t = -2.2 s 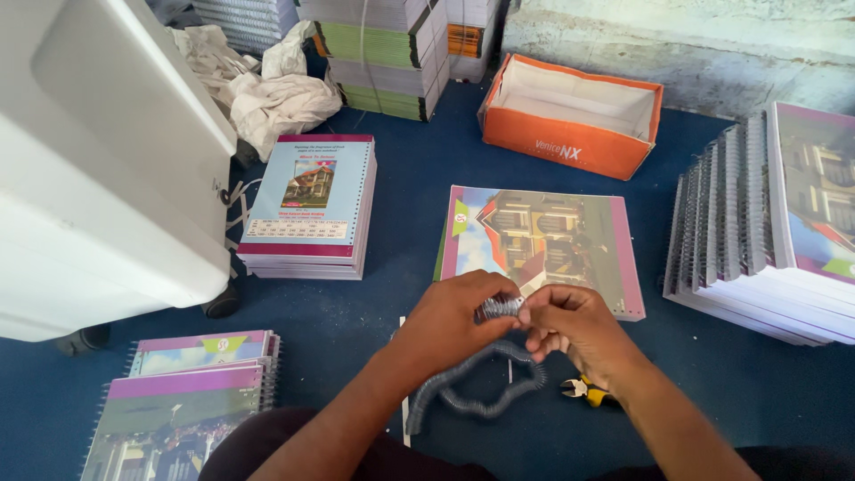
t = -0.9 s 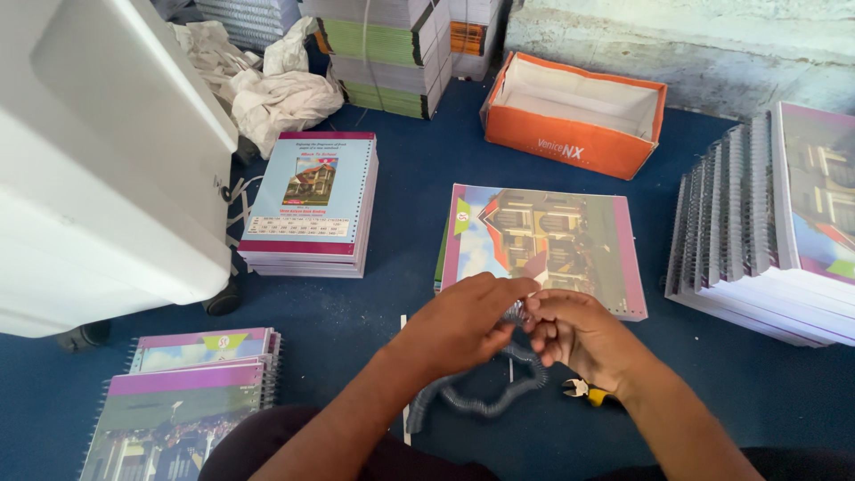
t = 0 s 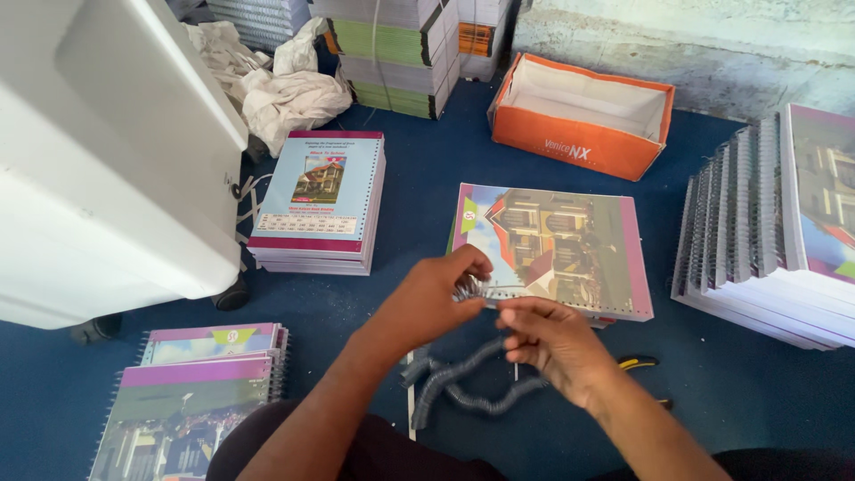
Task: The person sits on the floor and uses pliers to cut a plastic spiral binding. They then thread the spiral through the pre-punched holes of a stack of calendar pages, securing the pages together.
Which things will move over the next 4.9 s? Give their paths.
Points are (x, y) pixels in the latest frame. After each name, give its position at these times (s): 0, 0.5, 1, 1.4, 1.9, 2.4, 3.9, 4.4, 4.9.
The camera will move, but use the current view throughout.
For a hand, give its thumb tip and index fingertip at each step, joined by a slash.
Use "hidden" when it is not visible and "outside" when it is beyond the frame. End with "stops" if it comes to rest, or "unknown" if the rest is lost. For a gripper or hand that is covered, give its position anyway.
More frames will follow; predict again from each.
clear plastic spiral coil: (468, 287) (436, 287) (436, 290) (439, 292) (437, 291) (431, 303) stops
left hand: (482, 303)/(485, 271) (441, 301)/(444, 276) (441, 301)/(439, 280) (439, 299)/(441, 282) (444, 297)/(437, 286) (450, 273)/(447, 291) stops
right hand: (510, 315)/(502, 310) (456, 318)/(454, 321) (449, 306)/(446, 307) (453, 309)/(452, 313) (451, 297)/(436, 311) (462, 296)/(446, 307) (457, 291)/(443, 305) (461, 290)/(446, 306) (458, 283)/(449, 306)

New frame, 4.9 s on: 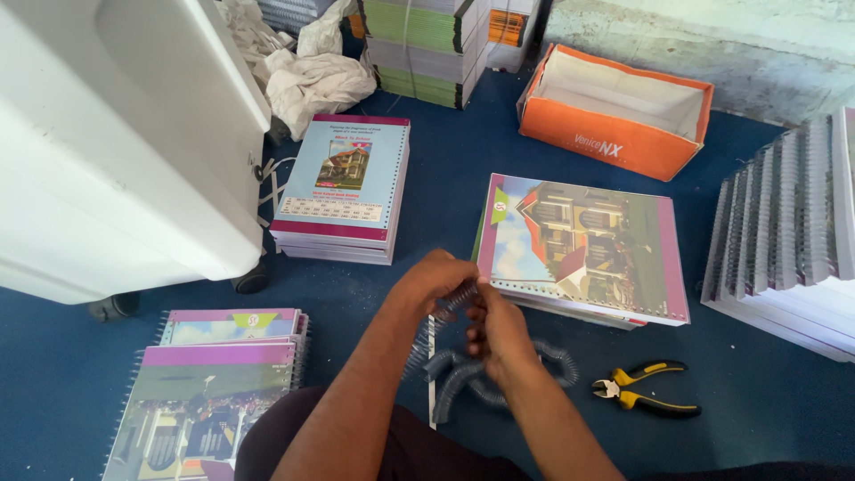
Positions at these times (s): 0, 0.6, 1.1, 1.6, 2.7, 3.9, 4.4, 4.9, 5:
clear plastic spiral coil: (453, 301) (455, 288) (448, 291) (459, 284) stops
left hand: (480, 271)/(476, 282) (471, 269)/(469, 283) (478, 280)/(473, 272) stops
right hand: (483, 278)/(472, 301) (481, 286)/(469, 293) (475, 290)/(474, 303) (481, 296)/(482, 296) (488, 288)/(484, 290) stops

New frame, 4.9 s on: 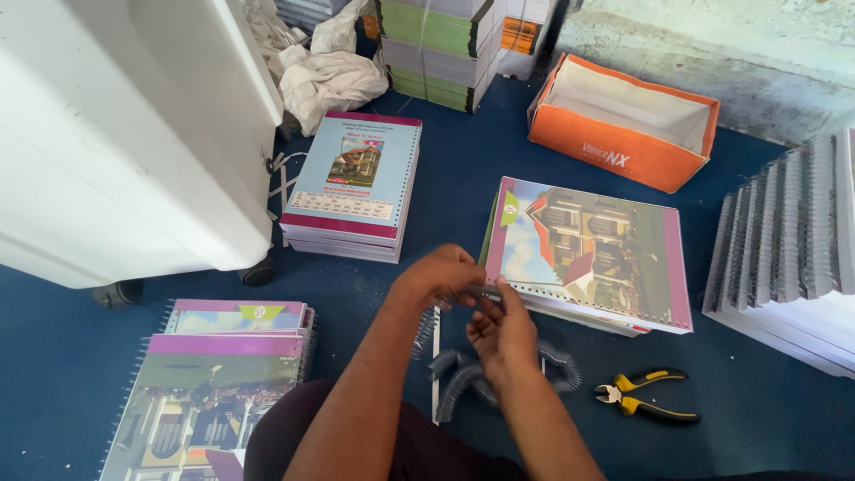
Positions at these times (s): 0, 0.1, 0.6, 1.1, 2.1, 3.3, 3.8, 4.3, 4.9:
clear plastic spiral coil: (466, 291) (462, 292) (458, 295) (462, 290) (449, 296) (454, 294) stops
left hand: (488, 278)/(476, 270) (489, 275)/(476, 272) (482, 292)/(471, 258) (487, 270)/(478, 279) (482, 285)/(468, 257) (486, 282)/(476, 261) (482, 282)/(472, 264) (484, 270)/(479, 288) (485, 281)/(475, 263)

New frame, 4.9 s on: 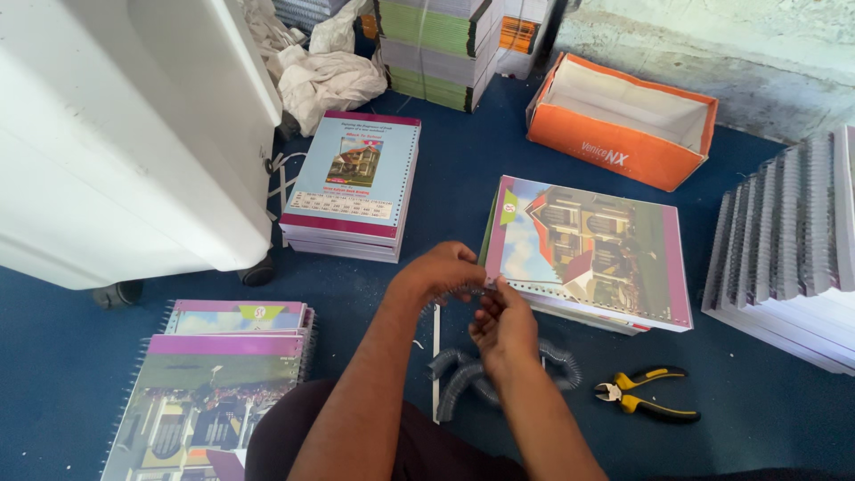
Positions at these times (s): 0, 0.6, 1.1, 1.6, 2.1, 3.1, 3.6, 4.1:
right hand: (503, 278)/(491, 291) (498, 289)/(497, 286) (497, 278)/(487, 282) (494, 279)/(490, 284) (505, 289)/(505, 295) (510, 274)/(495, 292) (504, 290)/(508, 294) (507, 282)/(502, 284)

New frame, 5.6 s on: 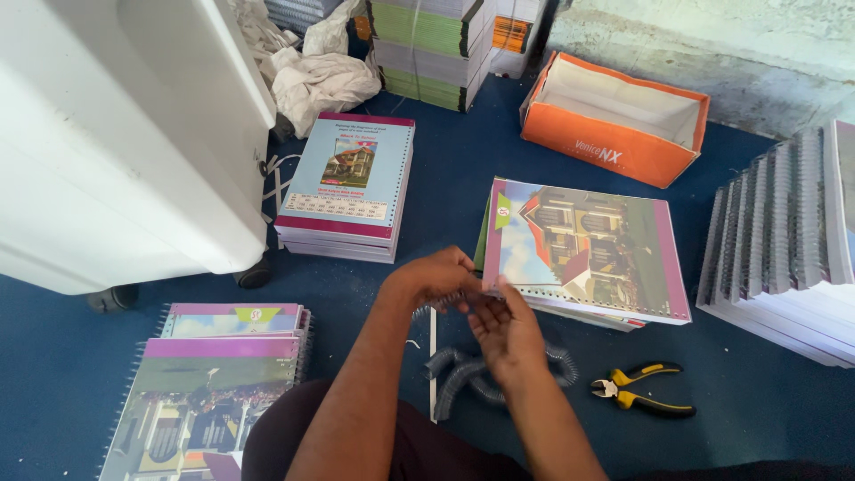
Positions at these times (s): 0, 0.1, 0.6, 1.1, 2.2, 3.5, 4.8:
left hand: (488, 288)/(474, 273) (491, 278)/(479, 280) (487, 293)/(472, 267) (486, 307)/(471, 276) (481, 299)/(473, 285) (487, 292)/(471, 288) (472, 280)/(477, 288)
right hand: (504, 284)/(492, 286) (494, 290)/(496, 280) (502, 275)/(490, 290) (500, 281)/(498, 287) (513, 296)/(512, 292) (514, 280)/(499, 311) (503, 296)/(510, 291)

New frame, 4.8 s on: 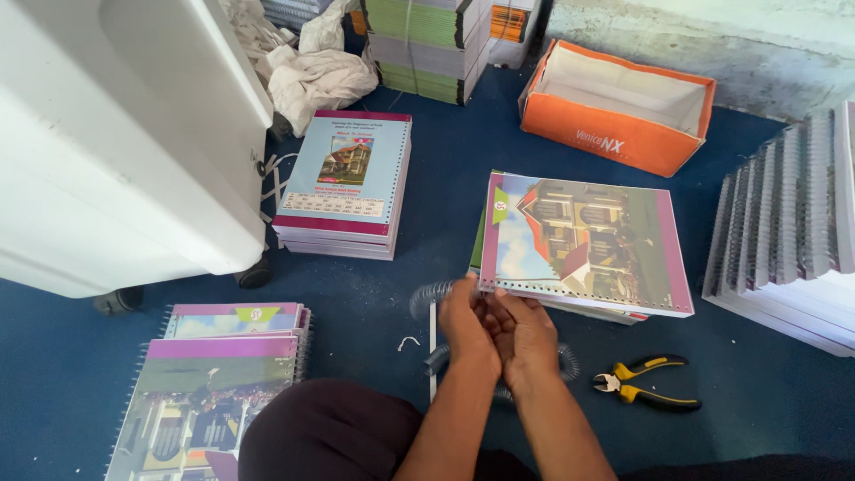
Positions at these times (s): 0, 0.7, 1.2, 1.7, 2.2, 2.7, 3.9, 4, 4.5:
left hand: (470, 277)/(476, 284) (475, 273)/(465, 283) (482, 281)/(458, 288) (474, 279)/(465, 281) stops
right hand: (503, 293)/(511, 287) (505, 291)/(511, 289) (515, 292)/(516, 299) (520, 297)/(520, 297) (519, 284)/(509, 297) (513, 293)/(505, 296) (514, 277)/(501, 297) (513, 276)/(500, 293) (504, 282)/(502, 287)

